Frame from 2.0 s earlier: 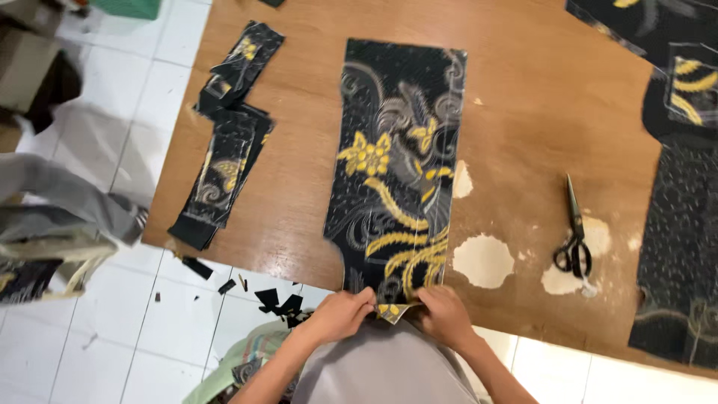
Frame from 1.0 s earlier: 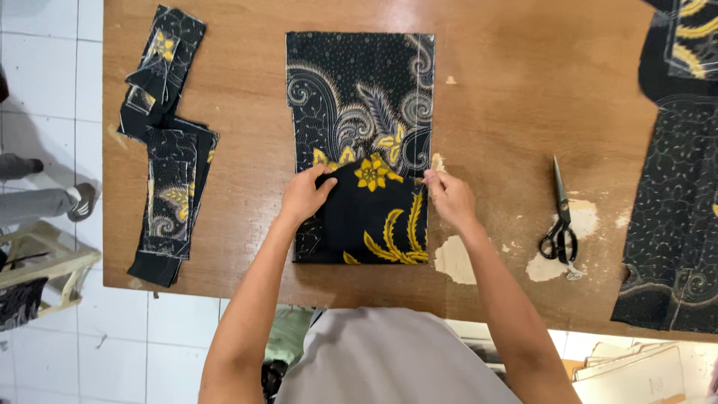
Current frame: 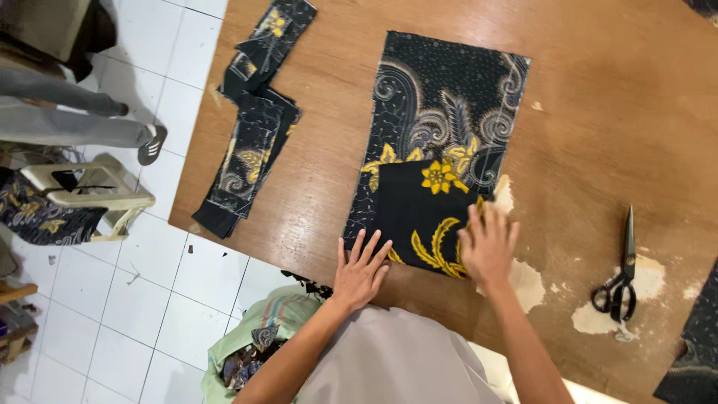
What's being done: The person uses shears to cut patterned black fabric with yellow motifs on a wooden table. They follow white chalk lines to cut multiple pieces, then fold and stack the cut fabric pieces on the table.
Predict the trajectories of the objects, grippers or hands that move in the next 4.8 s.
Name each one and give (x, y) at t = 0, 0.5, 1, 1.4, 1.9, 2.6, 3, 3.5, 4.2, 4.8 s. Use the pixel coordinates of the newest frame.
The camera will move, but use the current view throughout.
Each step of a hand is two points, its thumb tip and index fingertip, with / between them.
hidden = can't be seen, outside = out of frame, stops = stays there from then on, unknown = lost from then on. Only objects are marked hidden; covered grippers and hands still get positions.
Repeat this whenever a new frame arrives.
wide black fabric panel with yellow flowers: (435, 157) (435, 157) (419, 156) (419, 221) (436, 221) (435, 201) (435, 201) (401, 188) (402, 159) (402, 159)
stack of chalk-marked black fabric strips: (247, 160) (247, 160) (247, 160) (247, 160) (247, 160) (247, 160) (247, 160) (247, 160) (297, 185) (352, 208)
left hand: (388, 268)/(390, 241) (381, 263)/(385, 254) (364, 256)/(368, 245) (348, 293)/(349, 285) (397, 180)/(405, 171) (421, 227)/(430, 200) (406, 229)/(409, 201) (262, 219)/(241, 211) (311, 229)/(302, 221) (340, 237)/(352, 234)
right hand: (459, 230)/(472, 204) (417, 280)/(421, 256) (440, 275)/(444, 261) (466, 312)/(466, 301) (498, 211)/(499, 205) (439, 222)/(452, 196) (427, 225)/(437, 196) (369, 200)/(364, 170) (359, 213)/(359, 213) (373, 231)/(366, 217)

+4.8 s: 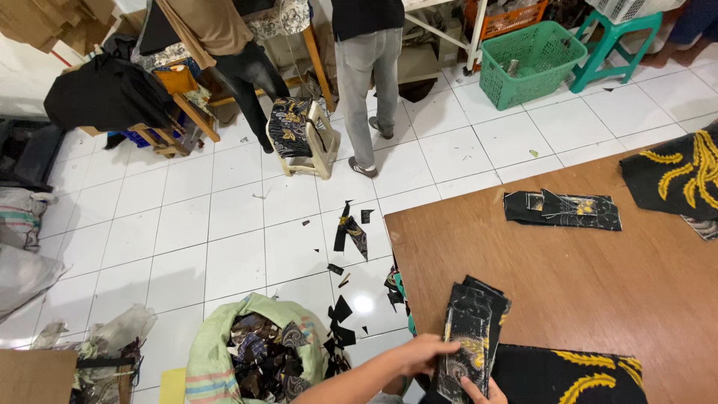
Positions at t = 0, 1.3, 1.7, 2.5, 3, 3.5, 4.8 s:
wide black fabric panel with yellow flowers: (567, 377) (567, 377) (567, 377) (532, 348) (503, 297) (503, 278) (529, 239)
stack of chalk-marked black fabric strips: (469, 339) (490, 348) (490, 385) (538, 383) (504, 327) (490, 303) (510, 259)
left hand: (457, 346)/(457, 354) (485, 306)/(502, 308) (464, 325)/(471, 315) (442, 345)/(446, 333) (500, 352)/(506, 329) (488, 313)/(502, 294) (507, 277)/(532, 265)

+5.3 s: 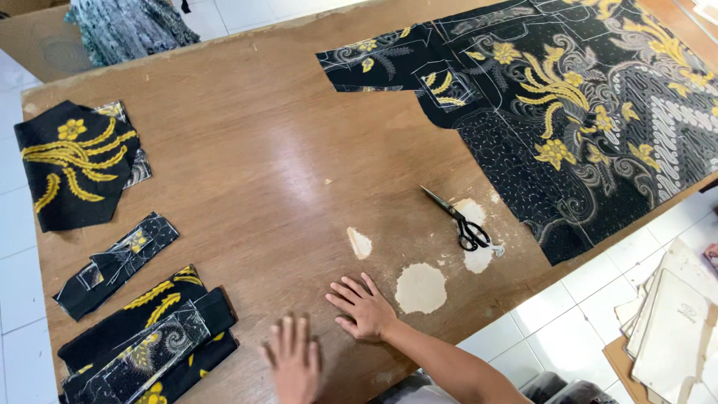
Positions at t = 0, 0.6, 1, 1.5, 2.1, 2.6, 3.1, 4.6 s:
black-handled tailor's shears: (459, 220) (465, 205) (460, 207) (518, 185) (546, 189) (506, 261) (481, 312) (443, 322)
angular chalk-marked black fabric piece: (451, 103) (451, 103) (451, 103) (473, 92) (401, 223) (393, 261) (397, 256) (398, 251)
left hand: (307, 342)/(294, 318) (332, 339)/(317, 322) (521, 296)/(519, 289) (558, 260)/(555, 253) outside (408, 309)/(395, 298) (395, 326)/(386, 315) (398, 324)/(376, 304)
right hand: (339, 320)/(329, 293) (457, 239)/(451, 223) (462, 240)/(454, 222) (505, 214)/(513, 215) (541, 222)/(554, 221) (520, 287)/(531, 282) (502, 334)/(509, 329) (454, 341)/(469, 343)

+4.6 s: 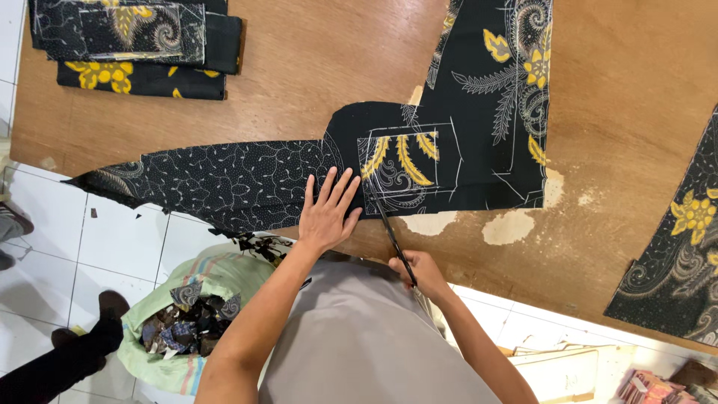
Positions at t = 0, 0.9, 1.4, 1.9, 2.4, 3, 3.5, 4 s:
black-handled tailor's shears: (396, 245) (386, 232) (378, 231) (372, 230) (367, 228) (365, 214) (368, 222) (360, 217)
angular chalk-marked black fabric piece: (421, 157) (421, 157) (413, 139) (419, 136) (415, 136) (408, 134) (406, 141) (419, 138)
left hand: (359, 211)/(357, 178) (354, 207)/(352, 182) (354, 206)/(350, 193) (332, 184)/(331, 177) (333, 185)/(332, 178) (330, 183)/(327, 176) (330, 190)/(327, 183) (328, 188)/(327, 182)
right hand: (390, 263)/(400, 275) (387, 259)/(394, 273) (380, 255)/(384, 270) (374, 252)/(378, 270) (367, 246)/(367, 267) (370, 229)/(362, 251) (369, 237)/(366, 258) (356, 234)/(353, 255)

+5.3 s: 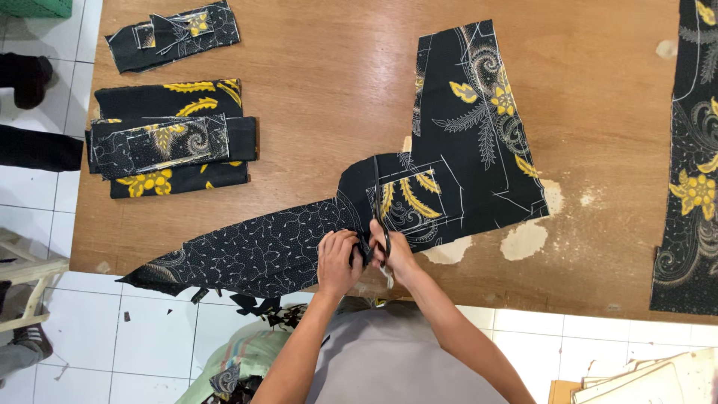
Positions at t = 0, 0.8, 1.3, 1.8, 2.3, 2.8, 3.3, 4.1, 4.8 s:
black-handled tailor's shears: (379, 215) (488, 246) (589, 187) (591, 186) (591, 186) (591, 186) (591, 186) (589, 193) (509, 302)
angular chalk-marked black fabric piece: (432, 185) (450, 162) (450, 162) (450, 162) (450, 162) (450, 162) (450, 162) (462, 143) (458, 140)
long speckled black fabric offcut: hidden hidden (274, 245) (273, 290) (372, 372) (354, 347) hidden hidden hidden
left hand: (356, 251)/(355, 240) (274, 232)/(217, 230) (241, 257)/(230, 254) (244, 303)/(246, 290) (361, 363)/(353, 347) (341, 343)/(333, 336) (316, 311)/(299, 304) (450, 227)/(453, 201) (444, 237)/(444, 231)
right hand: (373, 227)/(374, 250) (478, 270)/(473, 280) (559, 190)/(580, 210) (521, 198)/(530, 184) (378, 370)/(368, 350) (469, 355)/(473, 342) (470, 359)/(471, 350) (570, 222)/(582, 214) (501, 315)/(496, 324)

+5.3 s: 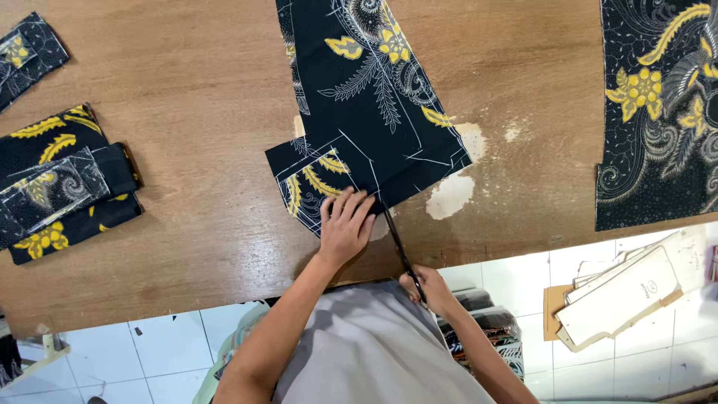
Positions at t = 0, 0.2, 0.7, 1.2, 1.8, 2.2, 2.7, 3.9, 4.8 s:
black-handled tailor's shears: (402, 252) (400, 248) (397, 232) (390, 215) (409, 184) (400, 176) (381, 158) (403, 162) (341, 263)
small pocket-shaped fabric piece with yellow leaves: hidden hidden hidden hidden hidden hidden hidden (257, 196) (220, 201)
left hand: (373, 214)/(372, 197) (372, 209)/(367, 182) (375, 211)/(365, 179) (375, 211)/(364, 178) (376, 208)/(364, 174) (377, 206)/(367, 174) (377, 208)/(366, 176) (276, 239)/(279, 212) (239, 209)/(229, 178)
right hand: (402, 276)/(410, 286) (397, 270)/(406, 285) (394, 255)/(401, 271) (386, 237)/(394, 252) (412, 206)/(428, 218) (405, 203)/(424, 214) (387, 177)/(405, 189) (413, 196)/(432, 198) (334, 280)/(340, 293)

